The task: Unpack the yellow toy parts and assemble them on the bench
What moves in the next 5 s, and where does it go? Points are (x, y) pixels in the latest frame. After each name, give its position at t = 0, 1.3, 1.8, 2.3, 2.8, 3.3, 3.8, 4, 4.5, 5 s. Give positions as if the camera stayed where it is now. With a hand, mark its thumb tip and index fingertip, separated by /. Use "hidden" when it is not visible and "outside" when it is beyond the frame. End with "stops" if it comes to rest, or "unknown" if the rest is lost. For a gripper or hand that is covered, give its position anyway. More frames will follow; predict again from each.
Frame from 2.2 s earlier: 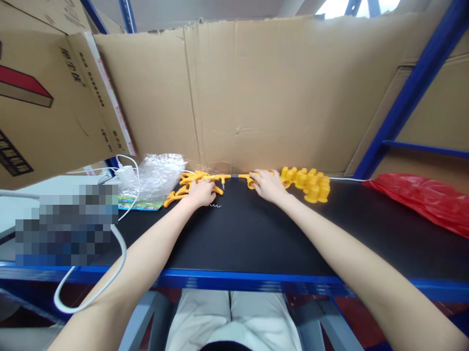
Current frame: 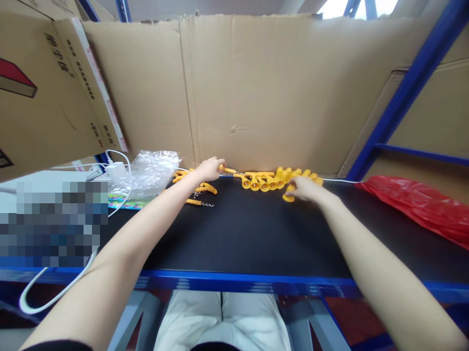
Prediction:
yellow T-handle corkscrew: (227, 171) (216, 181) stops
yellow plastic corkscrew sleeve: (289, 193) (247, 182) (239, 183) (241, 180) stops
left hand: (221, 171)/(225, 168) (210, 184)/(211, 178) (216, 186)/(217, 180) (215, 185)/(216, 179) stops
right hand: (286, 194)/(287, 189) (250, 184)/(245, 178) (241, 187)/(235, 178) (243, 187)/(242, 176) (243, 175)/(242, 181) (242, 181)/(244, 182) (243, 173)/(244, 185) (241, 181)/(243, 178) (243, 174)/(245, 187) (240, 182)/(242, 175)

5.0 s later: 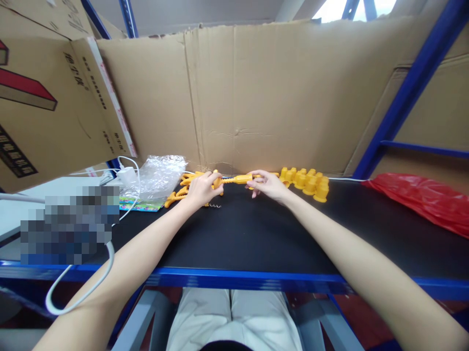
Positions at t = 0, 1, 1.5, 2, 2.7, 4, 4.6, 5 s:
yellow T-handle corkscrew: (225, 180) (225, 181) (245, 169) (239, 175) stops
yellow plastic corkscrew sleeve: (245, 179) (245, 180) (259, 170) (244, 181) stops
yellow T-handle corkscrew: (206, 205) (206, 205) (206, 205) (206, 205) (202, 204) (207, 203) (222, 186) (225, 187)
yellow plastic corkscrew sleeve: hidden hidden hidden hidden hidden hidden (274, 189) (259, 188)
left hand: (221, 184)/(221, 178) (221, 183)/(221, 177) (220, 183)/(221, 172) (219, 185)/(219, 182) (206, 206)/(207, 205) (202, 207)/(202, 206) (216, 191)/(216, 185) (220, 191)/(221, 186)
right hand: (246, 183)/(247, 176) (248, 177)/(247, 183) (253, 175)/(257, 166) (247, 183)/(244, 179) (282, 170)/(282, 163) unknown

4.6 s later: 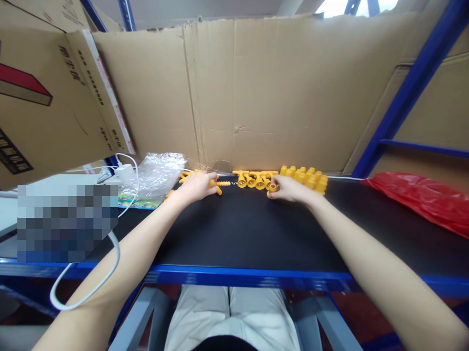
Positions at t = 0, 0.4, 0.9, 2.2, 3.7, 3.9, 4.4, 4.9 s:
yellow plastic corkscrew sleeve: (273, 187) (258, 186) (247, 184) stops
left hand: (215, 188)/(215, 183) (219, 189)/(220, 184) (222, 189)/(224, 185) (221, 186)/(222, 180) stops
right hand: (270, 195)/(273, 189) (255, 193)/(253, 185) (248, 190)/(242, 181) (250, 185)/(251, 175) (252, 183)/(251, 174) (253, 180)/(252, 183) stops

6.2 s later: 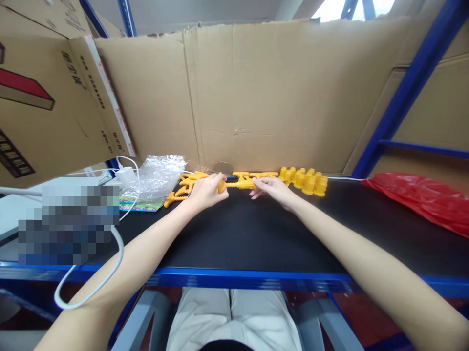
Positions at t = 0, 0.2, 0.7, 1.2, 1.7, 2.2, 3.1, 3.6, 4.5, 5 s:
yellow T-handle corkscrew: (226, 184) (226, 185) (233, 175) (234, 168) (231, 174) stops
yellow plastic corkscrew sleeve: (246, 183) (246, 184) (253, 173) (238, 177) (233, 184) stops
yellow T-handle corkscrew: hidden hidden (216, 190) (216, 190) (216, 190) (216, 190) (217, 191) (212, 172) (218, 189) (224, 188)
yellow plastic corkscrew sleeve: hidden hidden hidden hidden hidden hidden (309, 184) (297, 189) (265, 195) (259, 189)
left hand: (224, 189)/(226, 181) (224, 190)/(226, 181) (215, 182)/(214, 177) (212, 184)/(210, 186) (212, 183)/(209, 187) (210, 184)/(210, 186) (214, 193)/(221, 194) (212, 173)/(214, 172) (214, 195)/(219, 186) (220, 191)/(220, 185)
right hand: (252, 179)/(252, 189) (252, 179)/(253, 189) (258, 171)/(259, 174) (239, 179)/(238, 172) (234, 185)/(234, 181) (256, 179)/(257, 176) (312, 177)/(311, 173) (295, 185)/(298, 183) (263, 192)/(267, 188) (257, 197)/(258, 191)

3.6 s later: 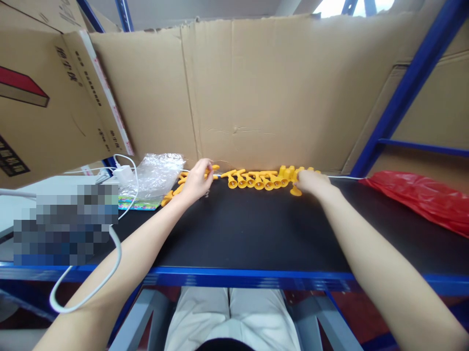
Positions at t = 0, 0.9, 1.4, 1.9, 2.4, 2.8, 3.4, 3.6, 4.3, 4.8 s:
yellow T-handle corkscrew: (210, 171) (216, 188) (223, 187) (223, 187) (224, 185) (222, 183) (222, 183) (222, 182) (222, 175) (220, 180)
yellow plastic corkscrew sleeve: (296, 187) (264, 194) (258, 188) (249, 185) (246, 184) (244, 182) (245, 182) (245, 182) (245, 172) (242, 178)
left hand: (211, 171)/(213, 170) (213, 194)/(218, 185) (219, 190)/(219, 184) (219, 190)/(219, 183) (222, 188)/(221, 180) (220, 187)/(219, 178) (220, 186)/(219, 178) (222, 186)/(220, 178) (221, 179)/(219, 172) (220, 183)/(218, 176)
right hand: (294, 184)/(297, 181) (262, 191)/(266, 187) (256, 196)/(257, 189) (251, 190)/(244, 181) (246, 190)/(240, 178) (248, 182)/(249, 179) (248, 182)/(249, 181) (250, 176)/(248, 186) (250, 167)/(252, 175) (248, 178)/(245, 176)

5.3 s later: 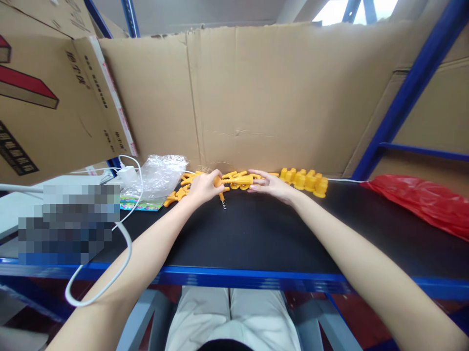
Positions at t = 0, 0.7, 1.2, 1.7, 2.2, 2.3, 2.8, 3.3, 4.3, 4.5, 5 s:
yellow T-handle corkscrew: (223, 181) (224, 182) (224, 182) (224, 182) (224, 183) (224, 183) (230, 174) (227, 171) stops
yellow plastic corkscrew sleeve: (245, 179) (246, 181) (246, 180) (246, 182) (245, 182) (245, 182) (250, 177) (241, 173) (227, 184) stops
left hand: (222, 185)/(220, 178) (225, 186)/(222, 178) (223, 185)/(220, 178) (225, 186)/(222, 179) (225, 187)/(222, 179) (225, 187)/(223, 179) (214, 188)/(221, 183) (212, 195)/(226, 192) (215, 198)/(226, 192) (215, 199)/(227, 194) (219, 203)/(226, 198)
right hand: (251, 187)/(248, 171) (250, 177)/(248, 186) (249, 186)/(247, 174) (250, 181)/(245, 181) (250, 178)/(248, 184) (250, 178)/(248, 184) (255, 173)/(254, 177) (238, 177)/(240, 169) (255, 177)/(253, 170) (274, 171)/(274, 164) (307, 182)/(306, 173)

